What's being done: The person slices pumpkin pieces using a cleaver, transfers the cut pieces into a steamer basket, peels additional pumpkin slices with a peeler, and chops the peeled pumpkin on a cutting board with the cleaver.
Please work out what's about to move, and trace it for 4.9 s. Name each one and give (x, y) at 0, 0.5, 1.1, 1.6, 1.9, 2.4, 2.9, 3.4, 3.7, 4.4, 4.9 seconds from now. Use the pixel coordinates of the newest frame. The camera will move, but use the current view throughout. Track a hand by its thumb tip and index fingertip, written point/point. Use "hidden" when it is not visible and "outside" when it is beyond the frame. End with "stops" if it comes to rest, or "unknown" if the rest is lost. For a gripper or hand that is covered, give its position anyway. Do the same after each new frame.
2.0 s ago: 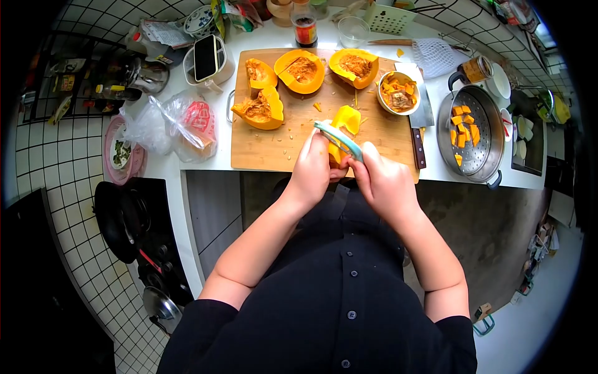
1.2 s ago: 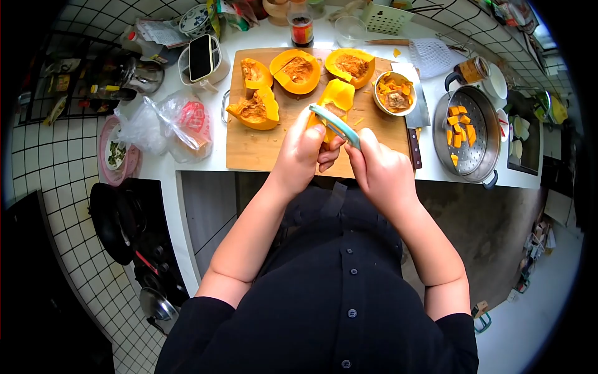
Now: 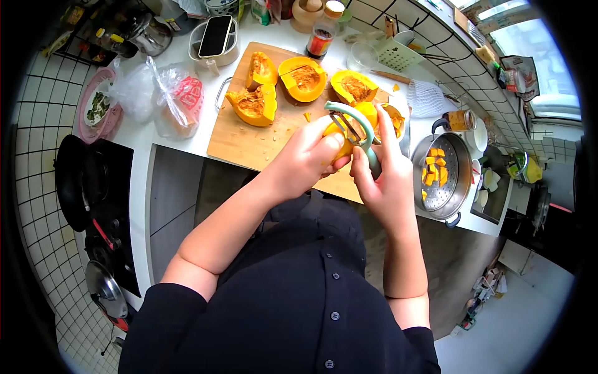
teal vegetable peeler: (366, 137) (369, 140) (365, 149) (368, 151) (371, 150) (372, 155) (375, 162) (379, 160) (399, 153) (414, 127) (413, 119)
pumpkin slice: (351, 129) (349, 137) (344, 147) (344, 149) (344, 148) (344, 158) (345, 164) (352, 145) (349, 159) (333, 130) (333, 126)
left hand: (341, 137)/(352, 144) (342, 144)/(352, 148) (344, 158)/(353, 163) (339, 166)/(354, 159) (343, 164)/(353, 157) (339, 165)/(350, 168) (336, 172)/(354, 169) (351, 164)/(359, 149) (335, 163)/(354, 170) (324, 131)/(338, 136) (329, 125)/(336, 133)
right hand: (355, 154)/(382, 108) (355, 161)/(378, 122) (355, 169)/(370, 124) (356, 173)/(373, 121) (358, 172)/(376, 121) (362, 174)/(375, 127) (365, 183)/(376, 134) (361, 173)/(385, 132) (394, 163)/(406, 131) (407, 135)/(395, 135) (407, 128)/(408, 126)

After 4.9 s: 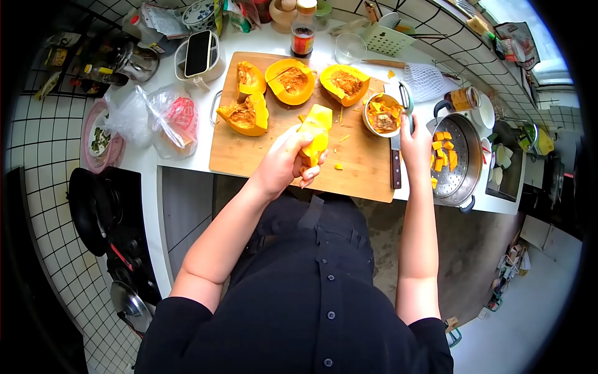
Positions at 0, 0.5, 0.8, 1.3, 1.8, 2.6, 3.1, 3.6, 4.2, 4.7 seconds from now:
teal vegetable peeler: (408, 108) (360, 140) (367, 141) (365, 144) (358, 143) (356, 137) (353, 144) (371, 149) (352, 150) (353, 146)
pumpkin slice: (315, 133) (332, 131) (341, 132) (340, 132) (336, 135) (327, 134) (327, 142) stops
left hand: (310, 133)/(320, 139) (331, 130)/(340, 132) (336, 133)/(350, 137) (336, 137)/(350, 138) (328, 144)/(344, 145) (322, 148)/(336, 145) (319, 155)/(328, 157) (327, 166)/(333, 166) (330, 164)/(338, 162) (325, 165)/(332, 153)
right hand: (403, 118)/(405, 115) (355, 157)/(358, 148) (359, 161)/(362, 152) (360, 163)/(365, 155) (358, 158)/(370, 144) (356, 158)/(366, 145) (364, 162)/(372, 151) (361, 172)/(368, 164) (347, 170)/(360, 170) (342, 166)/(360, 166)

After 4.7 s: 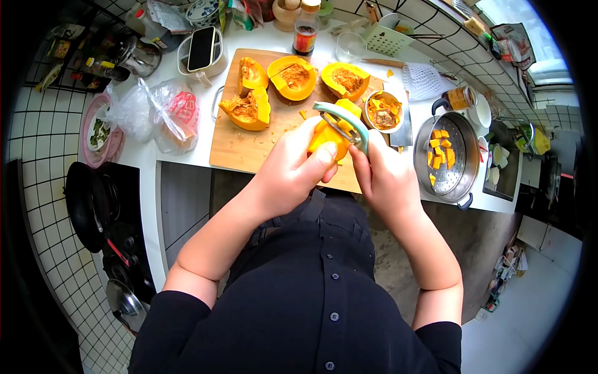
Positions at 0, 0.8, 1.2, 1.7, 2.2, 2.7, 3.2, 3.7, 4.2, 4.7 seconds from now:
teal vegetable peeler: (358, 133) (351, 126) (355, 130) (360, 132) (364, 128) (393, 118) (360, 148) (348, 150) (352, 121) (359, 149)
pumpkin slice: (335, 131) (329, 135) (328, 141) (338, 141) (335, 131) (330, 130) (325, 120) (321, 116) (306, 112) (295, 132)
left hand: (333, 148)/(338, 138) (316, 136)/(324, 136) (318, 139)/(326, 139) (331, 147)/(339, 144) (335, 140)/(340, 143) (320, 141)/(333, 134) (312, 122)/(328, 125) (313, 125)/(326, 125) (301, 118)/(313, 116) (297, 152)/(289, 141)
right hand: (348, 152)/(365, 152) (352, 147)/(371, 138) (358, 153)/(377, 149) (360, 152)/(378, 152) (355, 147)/(368, 151) (383, 132)/(378, 150) (349, 163)/(350, 160) (341, 165)/(344, 155) (351, 147)/(356, 143) (353, 157)/(355, 153)

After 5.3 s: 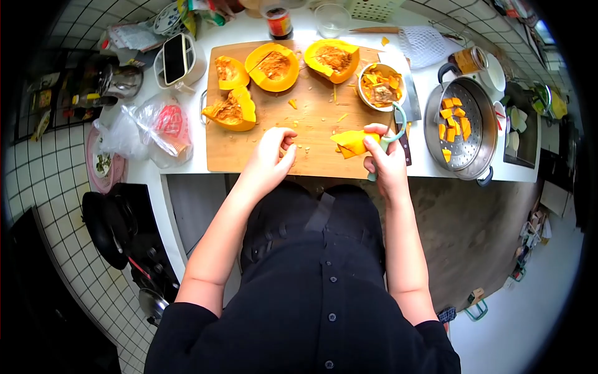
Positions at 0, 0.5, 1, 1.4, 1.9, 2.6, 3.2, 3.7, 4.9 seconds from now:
teal vegetable peeler: (389, 140) (443, 164) (443, 151) (425, 143) (434, 153) (448, 156) (454, 157) (458, 158) (427, 156)
pumpkin slice: (354, 143) (418, 153) (421, 147) (402, 145) (410, 155) (423, 158) (429, 159) (434, 157) (402, 160)
left hand: (294, 149)/(293, 137) (400, 98)/(404, 91) (342, 93)/(346, 82) (294, 172)/(279, 156) (343, 150)/(330, 132) (339, 145)/(337, 137) (333, 140)/(331, 136) (327, 143)/(326, 138) (349, 150)/(345, 146)
right hand: (366, 139)/(368, 129) (435, 154)/(430, 145) (436, 144)/(428, 136) (417, 136)/(407, 131) (424, 146)/(414, 140) (438, 150)/(430, 145) (445, 153)/(437, 148) (448, 152)/(441, 146) (413, 155)/(409, 148)

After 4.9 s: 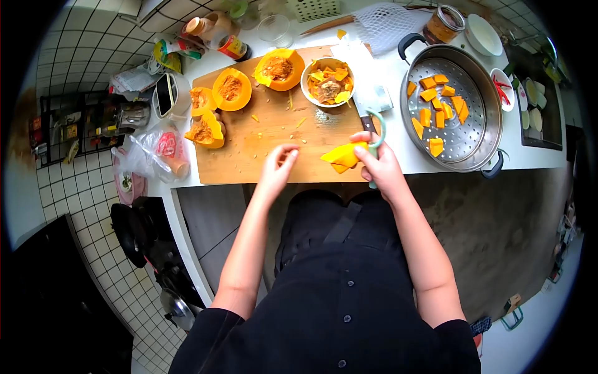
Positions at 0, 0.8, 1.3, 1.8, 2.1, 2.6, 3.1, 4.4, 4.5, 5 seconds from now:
teal vegetable peeler: (375, 146) (322, 128) (327, 130) stops
pumpkin slice: (344, 156) (243, 168) (222, 179) (230, 165) (237, 154) (236, 148) (235, 148) (224, 154) stops
cleaver with dark wooden handle: (370, 93) (370, 93) (371, 95) (374, 90) (383, 81) (265, 159) (245, 162) (246, 156) (245, 155) (285, 153)
left hand: (297, 153)/(297, 149) (260, 177)/(248, 169) (250, 190)/(235, 185) (242, 162)/(241, 162) (248, 150)/(248, 152) (247, 148)/(244, 149) (247, 148)/(244, 148) (243, 154)/(238, 149) stops
right hand: (356, 148)/(354, 141) (333, 135)/(326, 121) (376, 130)/(383, 117) (373, 125)/(387, 119) (378, 121)/(385, 129) (276, 200)/(282, 209) (258, 189)/(265, 207) (260, 184)/(267, 204) (258, 188)/(266, 207) (295, 192)/(295, 216)

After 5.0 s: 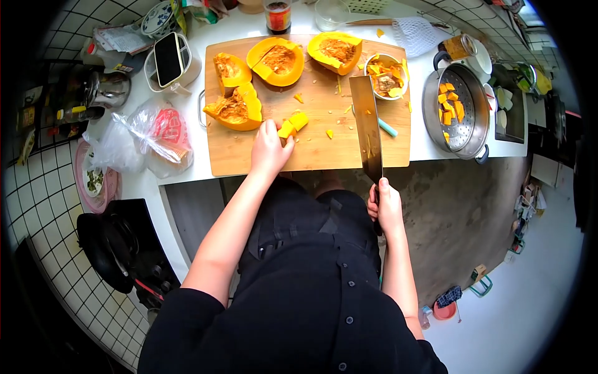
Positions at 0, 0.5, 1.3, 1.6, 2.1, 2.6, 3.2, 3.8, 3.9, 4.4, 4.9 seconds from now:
pumpkin slice: (286, 132) (288, 123) (299, 149) (301, 152) (278, 183) (297, 181) (450, 118) (442, 119) stops
cleaver with dark wooden handle: (369, 138) (418, 134) (407, 74) stops
small pumpkin chunk: (299, 121) (299, 121) (299, 121) (299, 121) (297, 121) (312, 148) (464, 117) hidden hidden hidden hidden
left hand: (290, 138)/(278, 128) (294, 121)/(285, 120) (298, 145)/(321, 140) (302, 150)/(323, 142) (279, 195)/(269, 188) (298, 188)/(290, 182) (389, 138)/(389, 135) (353, 130)/(363, 124) (353, 130)/(366, 121) (322, 135)/(342, 123) (254, 144)/(261, 136)
right hand: (382, 177)/(375, 200) (423, 165)/(411, 181) (404, 99)/(412, 100) (401, 105)/(411, 103) (307, 126)/(297, 115) (311, 162)/(307, 152) (455, 111)/(454, 111) (445, 113)/(444, 107) (399, 134)/(398, 122) (371, 128)/(372, 126) (394, 82)/(403, 65)

